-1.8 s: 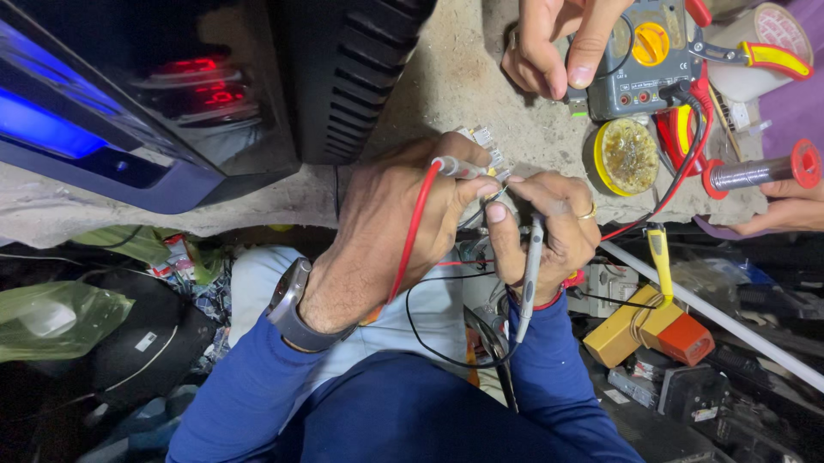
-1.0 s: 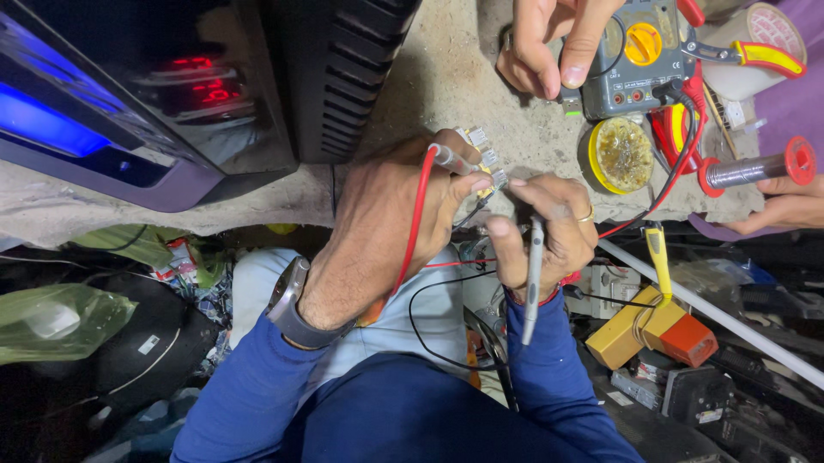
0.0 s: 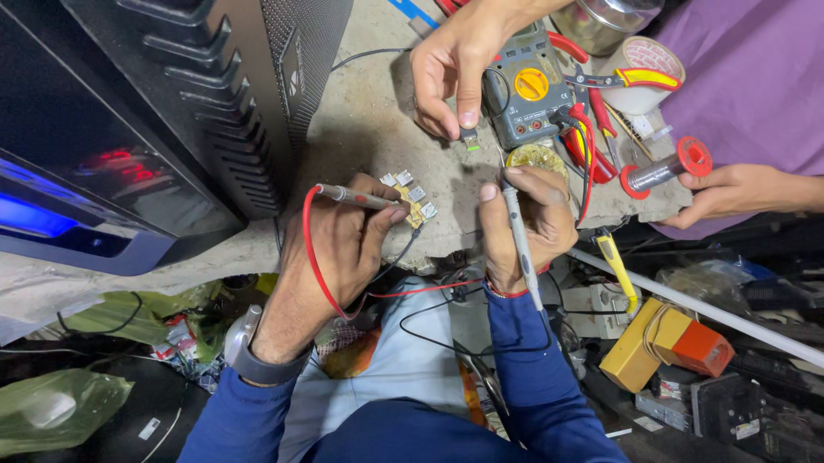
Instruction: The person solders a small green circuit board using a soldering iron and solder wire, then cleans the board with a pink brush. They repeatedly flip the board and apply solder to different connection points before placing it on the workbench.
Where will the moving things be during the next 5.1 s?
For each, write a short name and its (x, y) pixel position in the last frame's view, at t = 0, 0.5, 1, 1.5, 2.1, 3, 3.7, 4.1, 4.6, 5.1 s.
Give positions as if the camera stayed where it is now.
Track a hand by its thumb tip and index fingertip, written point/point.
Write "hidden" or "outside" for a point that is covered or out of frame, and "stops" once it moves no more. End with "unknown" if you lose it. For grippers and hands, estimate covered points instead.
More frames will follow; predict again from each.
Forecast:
small green and yellow USB circuit board: (409, 201) (412, 198) (409, 199) (407, 198) (405, 198) (406, 198) (405, 198) (397, 200) (390, 204) (381, 216)
multimeter probe with red lead: (360, 198) (365, 198) (372, 200) (371, 202) (367, 202) (370, 201) (368, 201) (369, 196) (367, 208) (362, 361)
gray multimeter probe with black lead: (519, 237) (559, 246) (547, 232) (542, 231) (536, 233) (535, 234) (534, 233) (544, 244) (541, 255) hidden
left hand: (397, 207)/(394, 203) (402, 208)/(393, 204) (403, 210)/(387, 209) (401, 210)/(389, 206) (400, 211)/(388, 207) (401, 211)/(388, 204) (400, 211)/(388, 205) (401, 211)/(382, 203) (393, 223)/(380, 208) (409, 405)/(426, 372)
right hand: (492, 189)/(515, 175) (527, 185)/(541, 180) (514, 170)/(514, 174) (509, 167)/(511, 173) (498, 172)/(503, 177) (496, 170)/(502, 177) (496, 169)/(504, 176) (513, 179)/(519, 181) (550, 223)/(550, 183) (420, 351)/(413, 349)

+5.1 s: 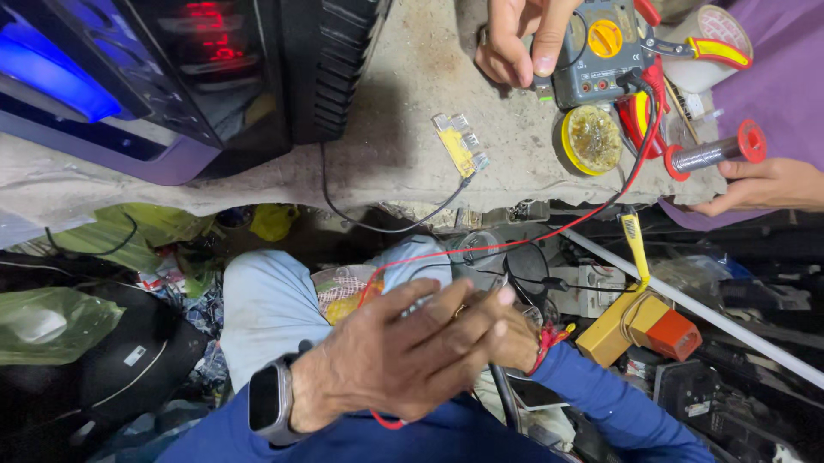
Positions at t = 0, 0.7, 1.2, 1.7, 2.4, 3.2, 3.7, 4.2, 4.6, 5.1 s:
small green and yellow USB circuit board: (457, 147) (457, 147) (457, 147) (446, 181) (479, 194) (477, 192) (476, 190) (480, 207) (475, 210) (496, 199)
left hand: (458, 354)/(485, 323) (452, 224)/(439, 206) (477, 210)/(475, 198) (434, 235)/(447, 215) (454, 237)/(439, 214) (452, 222)/(444, 215) (445, 218)/(446, 201) (458, 217)/(451, 210) (456, 212)/(449, 204) (462, 224)/(461, 210)
right hand: (448, 306)/(443, 304) (495, 151)/(494, 126) (525, 152)/(531, 130) (448, 174)/(460, 145) (490, 185)/(509, 173) (488, 191)/(509, 177) (488, 189)/(510, 176) (479, 203)/(499, 168) (483, 221)/(473, 212) (500, 202)/(532, 170)

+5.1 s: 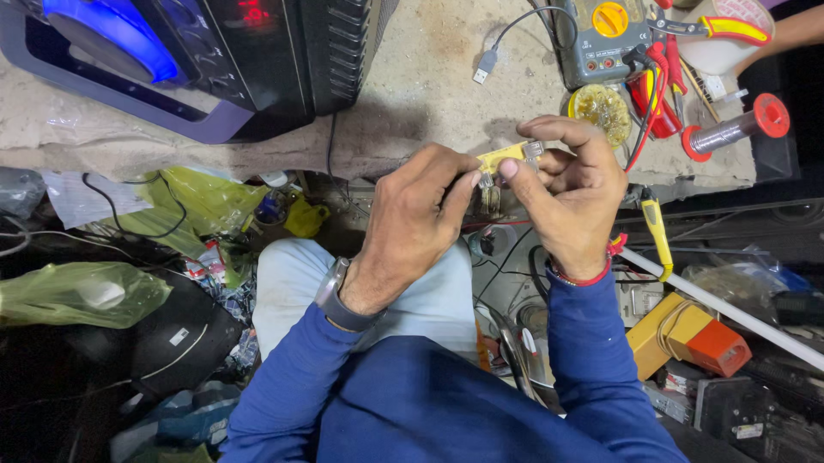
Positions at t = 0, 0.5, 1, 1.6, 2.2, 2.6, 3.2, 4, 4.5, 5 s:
small green and yellow USB circuit board: (503, 158) (501, 159) (500, 158) (497, 158) (507, 155) (516, 153) (521, 151) (518, 149) (513, 150) (524, 144)
yellow soldering iron: (654, 224) (654, 224) (654, 224) (654, 224) (654, 224) (654, 224) (654, 224) (679, 221) (798, 251) (747, 167)
left hand: (472, 178)/(471, 166) (472, 177)/(470, 163) (475, 177)/(472, 161) (470, 183)/(469, 164) (478, 176)/(472, 163) (481, 182)/(492, 159) (495, 191)/(502, 177) (496, 180)/(506, 172) (487, 182)/(500, 174) (496, 177)/(509, 162)
right hand: (509, 165)/(537, 133) (507, 166)/(534, 137) (508, 163)/(535, 135) (506, 164)/(531, 136) (514, 162)/(545, 133) (527, 163)/(543, 160) (547, 203)/(575, 163) (700, 228)/(680, 221) outside/(806, 265) (788, 173)/(768, 187)

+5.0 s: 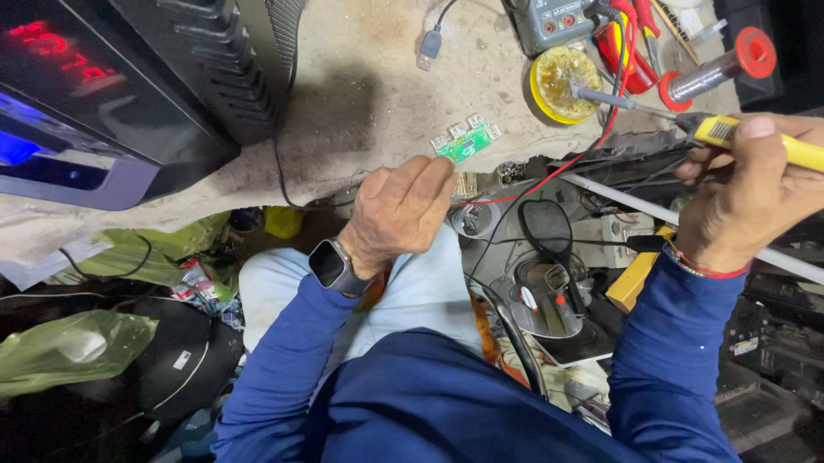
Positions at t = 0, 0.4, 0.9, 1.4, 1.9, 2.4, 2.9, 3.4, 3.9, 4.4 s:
small green and yellow USB circuit board: (463, 144) (461, 150) (466, 153) (460, 146) (460, 151) (462, 158) (488, 134) (453, 140) (457, 147) (457, 147)
yellow soldering iron: (718, 130) (739, 181) (660, 184) (654, 175) (655, 182) (628, 179) (649, 171) (733, 208) (723, 184) (659, 92)
left hand: (440, 185)/(450, 168) (439, 194)/(446, 178) (448, 189)/(442, 152) (439, 164)/(432, 127) (437, 170)/(428, 128) (444, 185)/(433, 129) (465, 168)/(456, 107) (436, 178)/(423, 112) (457, 156)/(438, 85) outside
right hand: (764, 132)/(744, 147) (793, 191)/(748, 184) (714, 174)/(677, 184) (704, 168)/(670, 175) (704, 173)/(672, 179) (672, 169)/(649, 179) (690, 163)/(668, 172) (780, 229)/(748, 207) (732, 209)/(748, 182) (615, 114)/(658, 97)

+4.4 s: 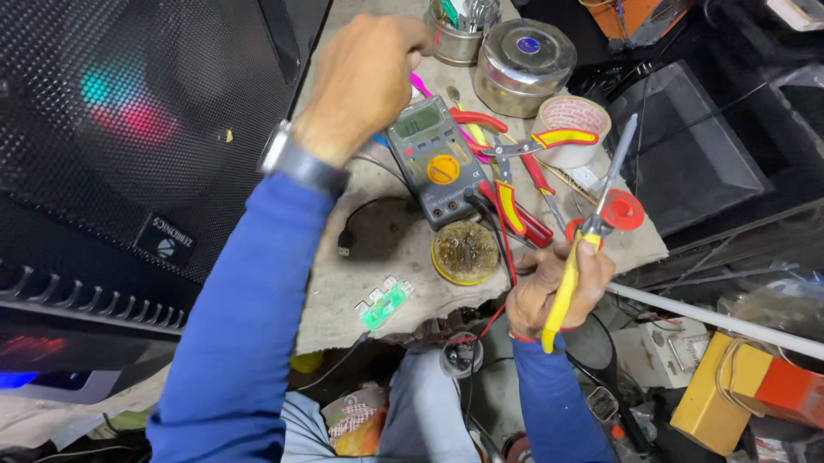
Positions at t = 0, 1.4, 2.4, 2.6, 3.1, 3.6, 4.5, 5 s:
yellow soldering iron: (586, 244) (614, 304) (535, 248) (528, 251) (523, 255) (524, 267) (535, 330) (528, 325)
pink toothbrush: (424, 89) hidden outside outside outside outside outside (290, 430)
right hand: (550, 265)/(588, 247) (629, 275)/(659, 239) (559, 214)/(547, 248) (547, 214)/(539, 251) (540, 217)/(540, 255) (541, 237)/(544, 255) (551, 323)/(575, 335) (543, 299)/(560, 335)

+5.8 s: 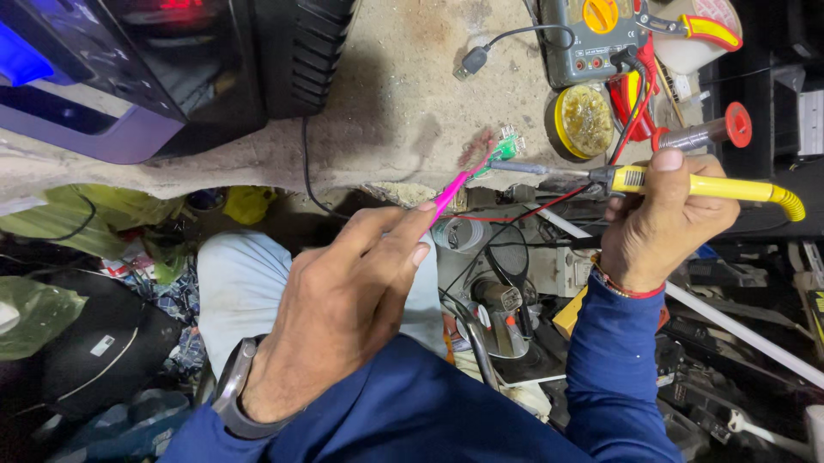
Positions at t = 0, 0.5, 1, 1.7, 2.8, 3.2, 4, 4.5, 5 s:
yellow soldering iron: (630, 179) (641, 172) (684, 192) (670, 189) (684, 161) (674, 185) (637, 172) (637, 185) (638, 188)
pink toothbrush: (445, 198) (492, 163) (451, 199) (471, 204) (504, 257) (453, 208) (451, 200) (455, 199) (493, 173)
left hand: (418, 256)/(433, 207) (432, 215)/(474, 163) (393, 243)/(439, 198) (428, 243)/(449, 213) (470, 289)/(482, 258) (431, 236)/(433, 209) (430, 224)/(432, 203) (433, 225)/(434, 205) (467, 196)/(477, 174)
right hand: (675, 151)/(656, 187) (688, 148)/(664, 182) (745, 176)/(702, 200) (717, 209)/(692, 182) (680, 190)/(692, 160) (726, 183)/(683, 192) (675, 159)/(652, 175) (666, 173)/(657, 191) (664, 175)/(656, 193)

